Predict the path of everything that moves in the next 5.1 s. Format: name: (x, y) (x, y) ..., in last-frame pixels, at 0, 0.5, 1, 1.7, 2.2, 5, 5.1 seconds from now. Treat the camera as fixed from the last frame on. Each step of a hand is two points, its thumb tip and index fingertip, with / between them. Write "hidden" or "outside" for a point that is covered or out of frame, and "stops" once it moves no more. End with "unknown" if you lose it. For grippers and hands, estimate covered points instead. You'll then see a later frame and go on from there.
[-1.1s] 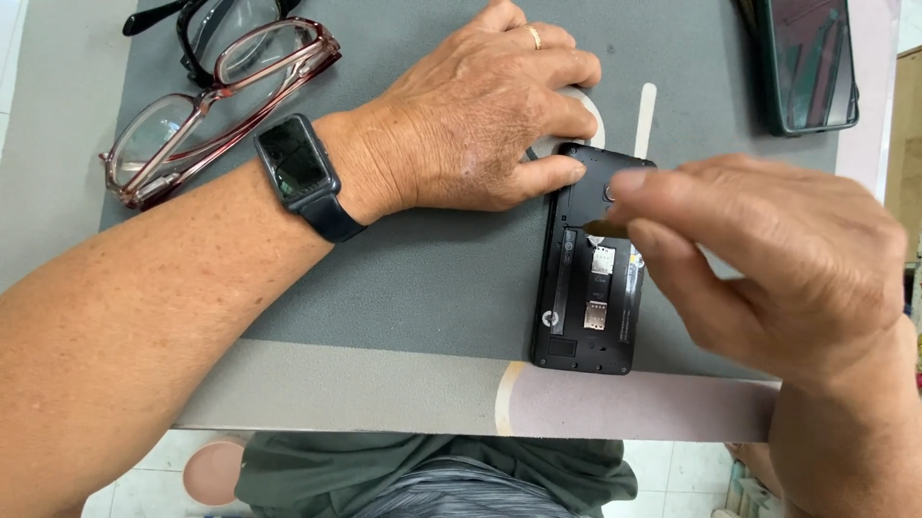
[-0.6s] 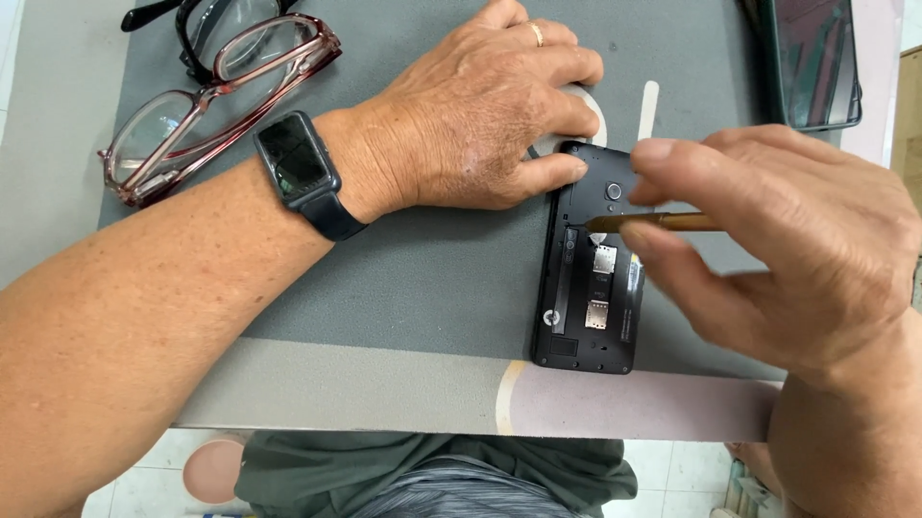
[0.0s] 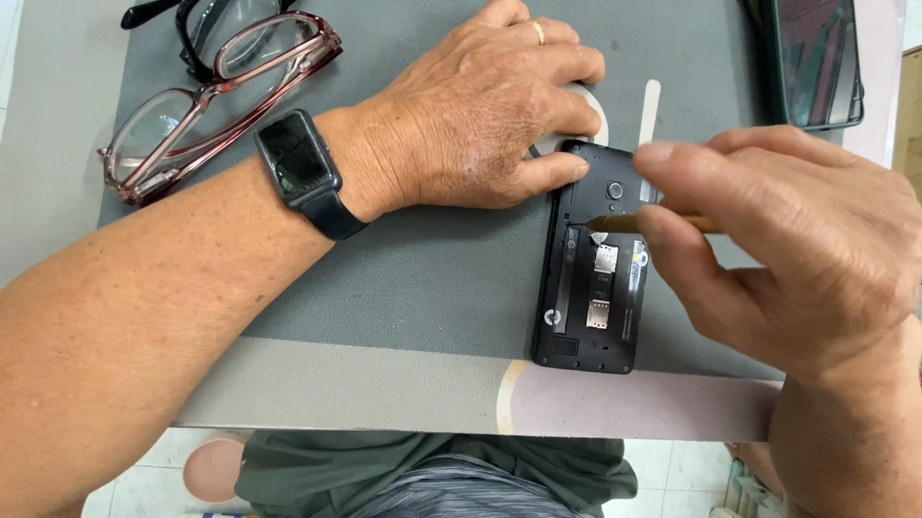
gold screwdriver: (677, 223) (630, 245) (631, 248) (634, 252) (626, 245) (603, 237) (615, 240)
left hand: (584, 174)/(574, 143) (585, 166)/(572, 141) (584, 168)/(569, 142) (588, 169)/(570, 143) (586, 171)/(573, 142) (575, 152)/(571, 141) (578, 151)/(572, 142)
right hand: (652, 191)/(659, 157) (681, 200)/(642, 188) (675, 205)/(635, 202) (686, 205)/(644, 209) (660, 206)/(623, 192) (625, 198)/(603, 167) (648, 206)/(624, 169)

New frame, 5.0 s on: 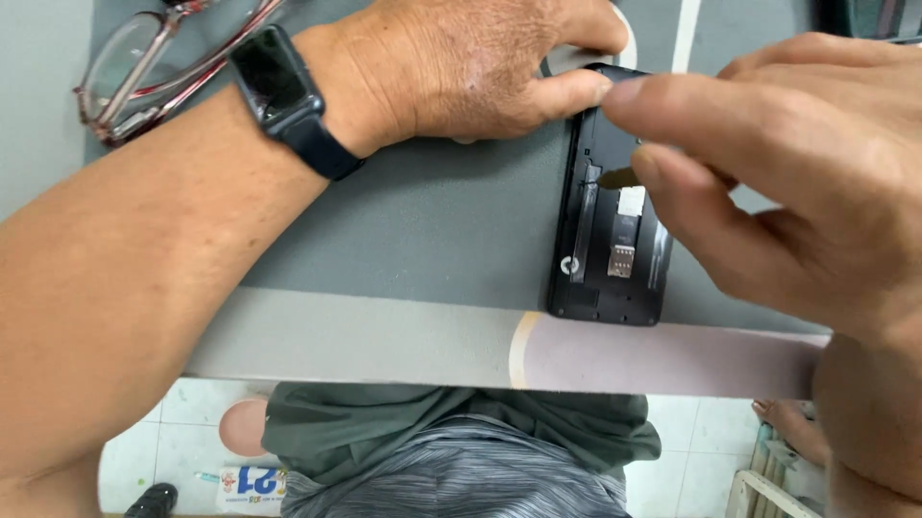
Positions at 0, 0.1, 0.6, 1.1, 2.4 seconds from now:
gold screwdriver: (631, 177) (646, 181) (740, 356) (694, 358) (698, 339)
right hand: (659, 129)/(633, 91) (688, 136)/(659, 92) (798, 317)/(805, 319) (758, 312)/(737, 326) (645, 289)/(672, 263)

